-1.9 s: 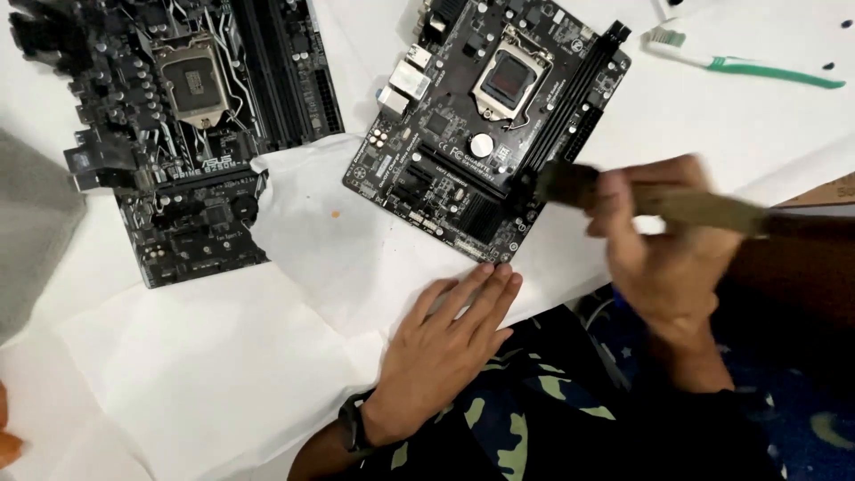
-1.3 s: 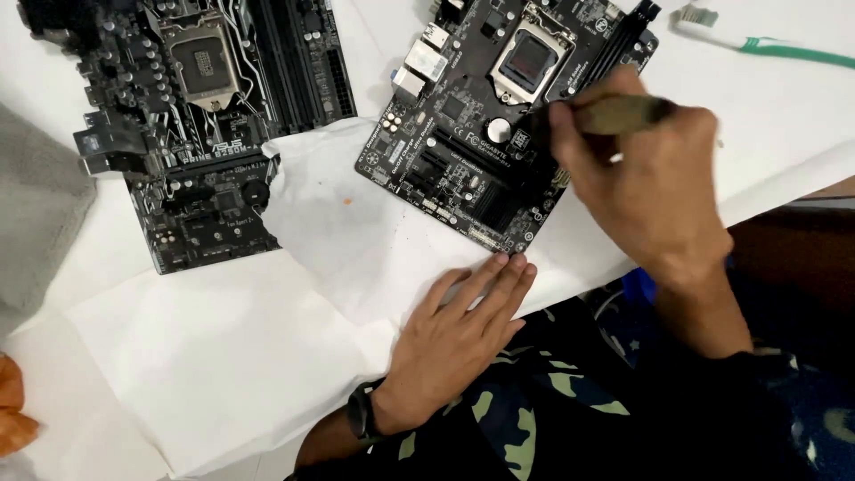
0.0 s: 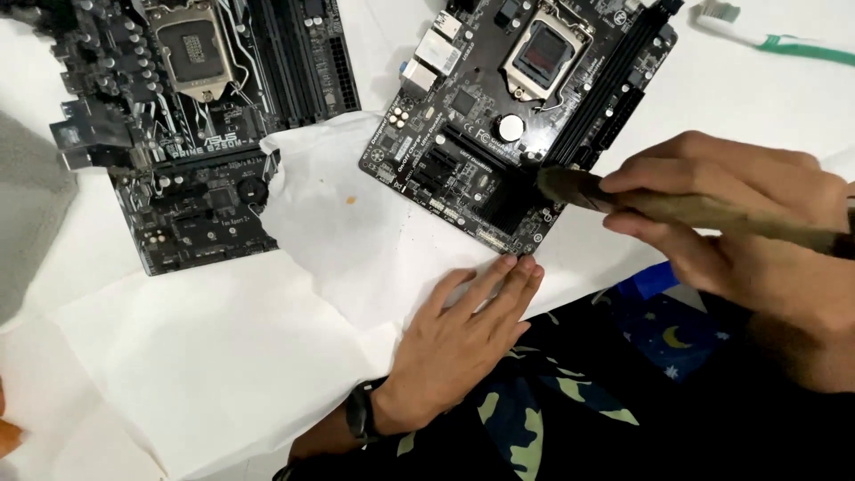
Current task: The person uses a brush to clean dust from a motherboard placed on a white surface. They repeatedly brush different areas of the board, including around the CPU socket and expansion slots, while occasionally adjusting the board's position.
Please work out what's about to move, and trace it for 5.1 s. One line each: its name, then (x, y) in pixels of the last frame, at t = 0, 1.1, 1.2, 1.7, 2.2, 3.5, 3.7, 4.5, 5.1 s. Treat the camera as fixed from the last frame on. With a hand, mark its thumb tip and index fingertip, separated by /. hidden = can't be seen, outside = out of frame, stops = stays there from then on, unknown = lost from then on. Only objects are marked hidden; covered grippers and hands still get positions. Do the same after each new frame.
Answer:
wooden-handled dusting brush: (695, 211) (603, 222) (616, 217) (623, 262) (646, 228) (642, 211) (627, 207) (552, 73) (413, 200)
left hand: (529, 320)/(538, 270) (526, 329)/(530, 280) (518, 323)/(523, 289) (506, 313)/(527, 285) (517, 318)/(535, 280) unknown
right hand: (607, 221)/(609, 175) (555, 233)/(553, 206) (571, 222)/(575, 212) (580, 250)/(580, 229) (591, 222)/(590, 199) (608, 208)/(590, 189) (588, 203)/(577, 185) (497, 78)/(502, 59) (383, 203)/(372, 200)

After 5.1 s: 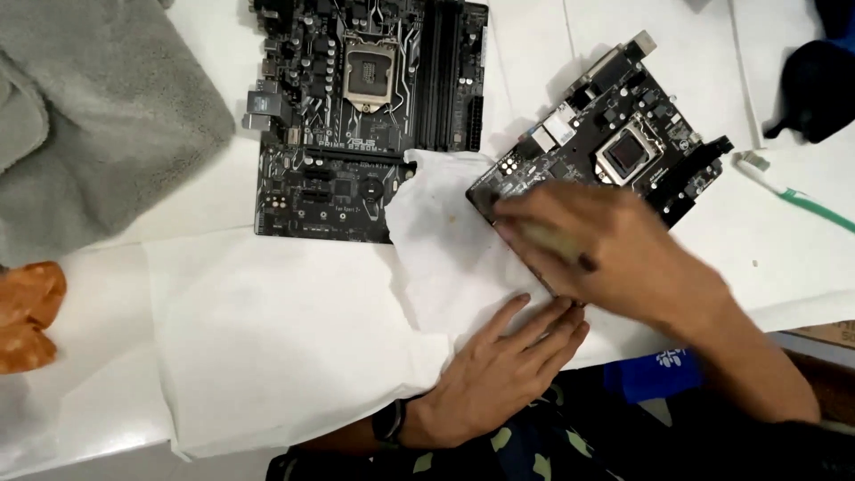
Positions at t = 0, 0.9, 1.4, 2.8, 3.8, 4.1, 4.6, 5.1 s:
wooden-handled dusting brush: (537, 232) (624, 265) outside (649, 356) (615, 265) (592, 265) (709, 221) (505, 225)
left hand: (544, 356)/(582, 323) (554, 349)/(584, 322) (570, 363)/(590, 325) (562, 358)/(570, 334) (558, 342)/(577, 315) (559, 359)/(580, 320) (504, 417)/(494, 384) (411, 207)/(400, 207)
right hand: (508, 230)/(503, 224) (568, 271)/(562, 255) (805, 182)/(817, 181) (613, 321)/(617, 322) (557, 248)/(573, 247) (551, 256)/(565, 246) (662, 232)/(665, 195) (503, 226)/(469, 218)

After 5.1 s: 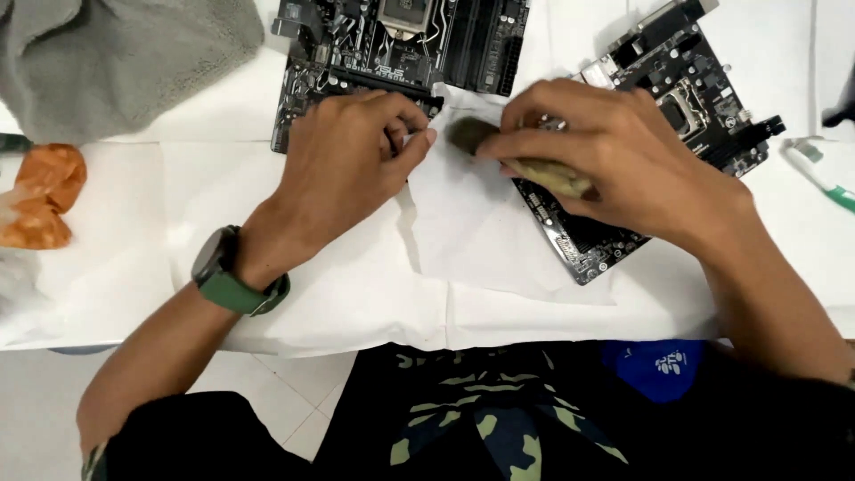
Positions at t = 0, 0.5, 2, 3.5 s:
wooden-handled dusting brush: (524, 163) (632, 181) (733, 73) (807, 79)
left hand: (428, 136)/(418, 135) (421, 131)/(417, 121) (619, 53)/(675, 10) (632, 102)/(631, 43)
right hand: (522, 166)/(487, 150) (584, 185)/(556, 154) (695, 50)/(717, 68) (760, 81)/(755, 99)

